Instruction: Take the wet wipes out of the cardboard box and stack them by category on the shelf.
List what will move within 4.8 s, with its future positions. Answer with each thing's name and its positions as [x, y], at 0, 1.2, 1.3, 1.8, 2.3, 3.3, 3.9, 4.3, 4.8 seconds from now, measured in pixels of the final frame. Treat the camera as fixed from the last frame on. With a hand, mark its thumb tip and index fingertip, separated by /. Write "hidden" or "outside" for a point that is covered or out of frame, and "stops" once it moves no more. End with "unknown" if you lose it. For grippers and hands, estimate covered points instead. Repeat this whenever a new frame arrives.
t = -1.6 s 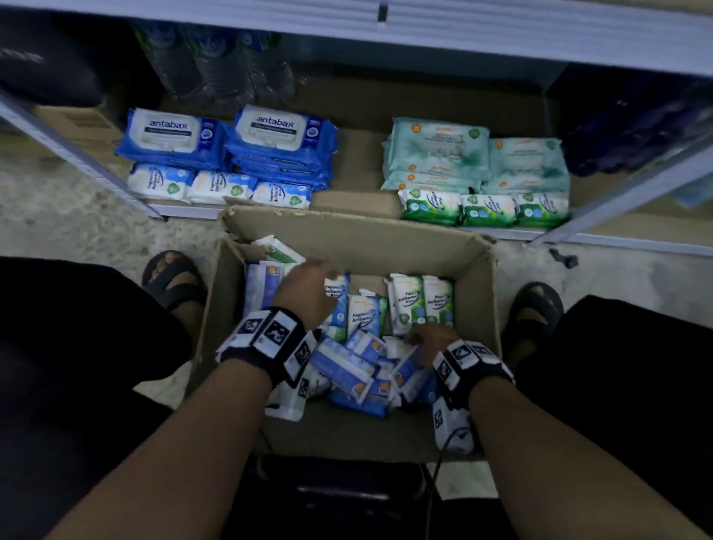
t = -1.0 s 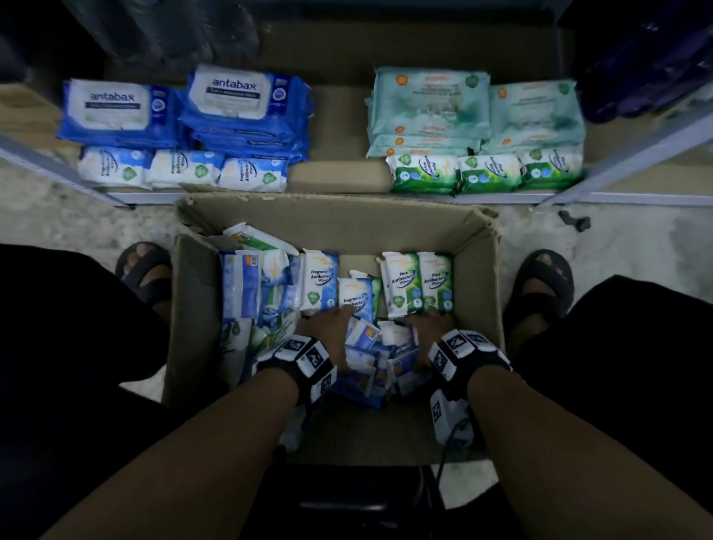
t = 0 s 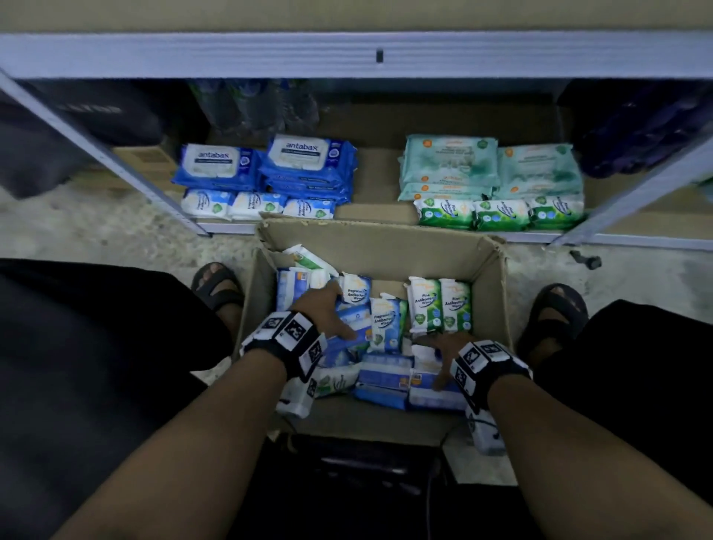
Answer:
green and white wipes pack: [334, 380] [334, 380] [334, 380] [334, 380] [334, 380] [337, 379] [347, 315] [394, 285] [425, 304]
green and white wipes pack: hidden hidden hidden hidden hidden [407, 345] [410, 319] [457, 297] [456, 326]
blue and white wipes pack: [351, 323] [316, 290] [305, 281] [336, 288] [346, 306] stops
left hand: [355, 335]/[337, 298] [259, 268]/[267, 256] [264, 271]/[270, 256] [312, 320]/[317, 322] [307, 371]/[308, 367] [327, 369]/[308, 369] [322, 286]/[333, 302] [386, 280]/[376, 270] [415, 326]/[428, 309]
right hand: [434, 390]/[417, 336] [320, 288]/[329, 291] [310, 306]/[314, 290] [356, 318]/[357, 302] [406, 316]/[401, 307] [380, 326]/[392, 311] [415, 308]/[416, 293] [477, 287]/[491, 285] [474, 314]/[483, 302]

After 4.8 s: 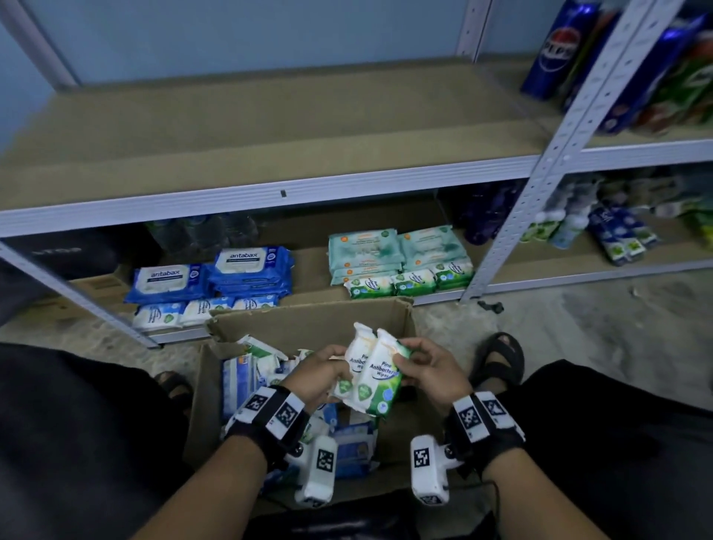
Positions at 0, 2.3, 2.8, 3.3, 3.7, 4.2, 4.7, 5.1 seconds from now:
green and white wipes pack: [381, 374] hidden [410, 424] [404, 423] stops
green and white wipes pack: [301, 430] [301, 430] [301, 430] [301, 430] [307, 434] [313, 438] [324, 442] [313, 458]
blue wipes pack with orange mark: [354, 445] [354, 445] [354, 445] [354, 445] [354, 445] [354, 445] [349, 448] [336, 440]
right hand: [392, 360]/[396, 349] [427, 369]/[430, 377] [431, 373]/[432, 379] [416, 356]/[415, 354] [360, 377]/[363, 365] [349, 419]/[351, 406] [356, 429]/[362, 406] [346, 451]/[362, 438]

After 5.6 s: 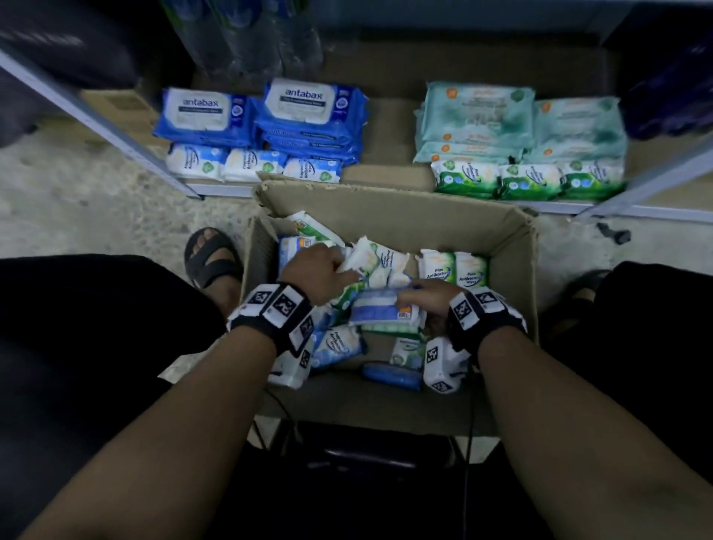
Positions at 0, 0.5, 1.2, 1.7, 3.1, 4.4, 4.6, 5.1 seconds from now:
green and white wipes pack: [354, 271] [328, 274] [344, 292] [372, 292] [418, 337] hidden hidden hidden
green and white wipes pack: [408, 354] [408, 354] [409, 341] [427, 324] [548, 406] [547, 294] [537, 331] [441, 409]
blue wipes pack with orange mark: [387, 308] [368, 264] stops
left hand: [362, 273]/[333, 279] [329, 270]/[311, 265] [344, 287]/[327, 278] [369, 292]/[356, 277] [457, 337]/[460, 305] [407, 347]/[397, 343] [409, 335]/[401, 326] [335, 277]/[325, 279]
right hand: [389, 304]/[400, 309] [397, 305]/[399, 304] [413, 336]/[416, 325] [434, 301]/[435, 286] [470, 318]/[479, 292] [500, 316]/[517, 295] [494, 320]/[513, 294] [442, 345]/[455, 309]

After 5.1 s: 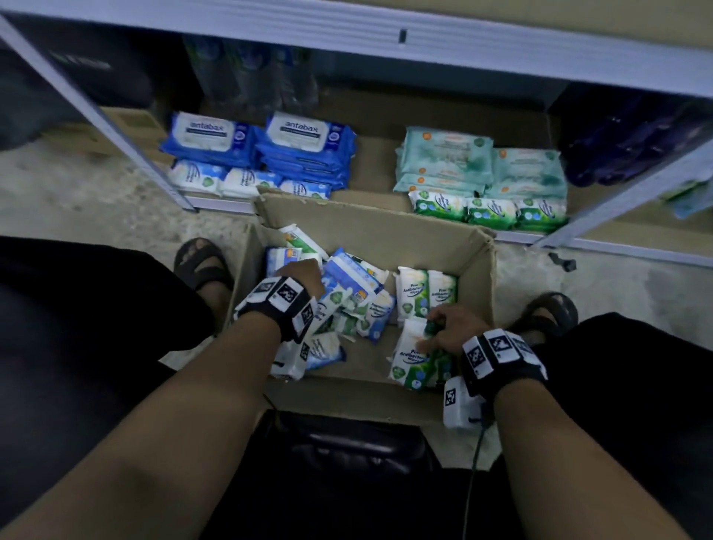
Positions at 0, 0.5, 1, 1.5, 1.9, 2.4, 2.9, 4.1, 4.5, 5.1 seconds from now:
green and white wipes pack: [412, 354] [374, 300] [370, 276] [370, 276] [370, 276] [370, 276] [370, 276] hidden hidden hidden
green and white wipes pack: hidden hidden hidden hidden hidden hidden hidden [364, 310] [373, 352] [374, 345]
blue wipes pack with orange mark: [352, 276] [352, 276] [352, 276] [352, 276] [352, 276] [352, 276] [355, 287] [389, 354] stops
blue and white wipes pack: hidden hidden hidden hidden hidden hidden hidden [357, 355] [328, 357] [352, 351]
left hand: [321, 282]/[312, 284] [305, 284]/[304, 258] [315, 286]/[311, 266] [316, 288]/[312, 266] [317, 288]/[313, 267] [327, 298]/[315, 270] [343, 301]/[331, 271] [332, 313]/[322, 307] [317, 346]/[313, 333] [309, 258]/[298, 224]
right hand: [415, 346]/[427, 317] [401, 347]/[408, 322] [404, 335]/[410, 319] [394, 359]/[388, 352] [393, 323]/[387, 319] [408, 309]/[406, 302] [362, 294]/[371, 296] [358, 322]/[377, 305] [377, 359]/[376, 340] [384, 352]/[377, 338]

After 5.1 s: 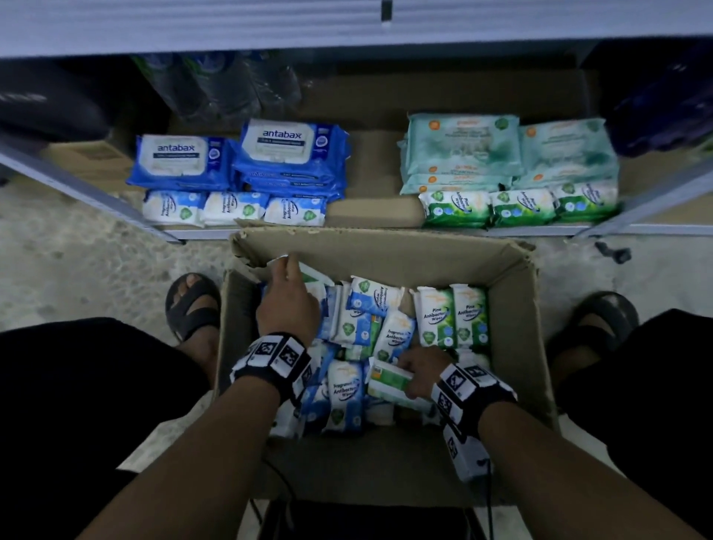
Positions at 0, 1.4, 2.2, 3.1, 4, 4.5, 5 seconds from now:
green and white wipes pack: [396, 384] [428, 298] [412, 319] [393, 332] [387, 390] [432, 398] [437, 397]
green and white wipes pack: [310, 274] [386, 302] [365, 307] [356, 332] hidden hidden hidden
left hand: [308, 294]/[290, 255] [388, 305]/[385, 302] [383, 357]/[357, 293] [354, 308]/[361, 310] [389, 396]/[388, 365] [399, 333]/[387, 305] [408, 339]/[379, 288]
right hand: [408, 394]/[398, 373] [415, 313]/[409, 306] [411, 321]/[408, 324] [399, 340]/[404, 327] [403, 395]/[404, 354] [450, 380]/[448, 355] [458, 378]/[454, 358]

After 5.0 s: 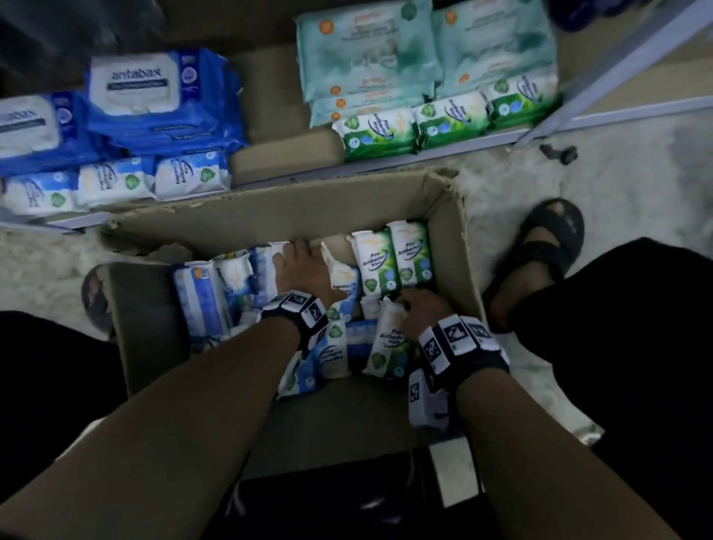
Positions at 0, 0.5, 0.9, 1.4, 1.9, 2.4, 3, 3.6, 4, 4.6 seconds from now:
green and white wipes pack: [389, 340] [385, 341] [361, 316] [336, 278] [334, 273] [327, 260] [341, 263] stops
blue and white wipes pack: [332, 350] [332, 350] [332, 350] [332, 350] [332, 350] [332, 350] [332, 350] [348, 349] [349, 350] [364, 331]
blue and white wipes pack: [341, 281] [328, 282] [293, 275] [293, 275] [293, 275] [293, 275] [293, 275] [301, 283] [306, 295] [319, 332]
left hand: [350, 290]/[312, 241] [333, 282]/[308, 247] [293, 333]/[268, 291] [304, 359]/[289, 331] [303, 358]/[295, 333] [305, 339]/[287, 333] [293, 296]/[272, 280] [295, 302]/[280, 293] [299, 317]/[290, 302] [310, 357]/[302, 308]
right hand: [402, 321]/[399, 300] [396, 326]/[391, 300] [364, 304]/[361, 272] [337, 266]/[319, 242] [333, 284]/[331, 248] [324, 288]/[312, 264] [330, 299]/[337, 292] [359, 353]/[364, 309] [368, 355]/[357, 315] [373, 325]/[378, 289]

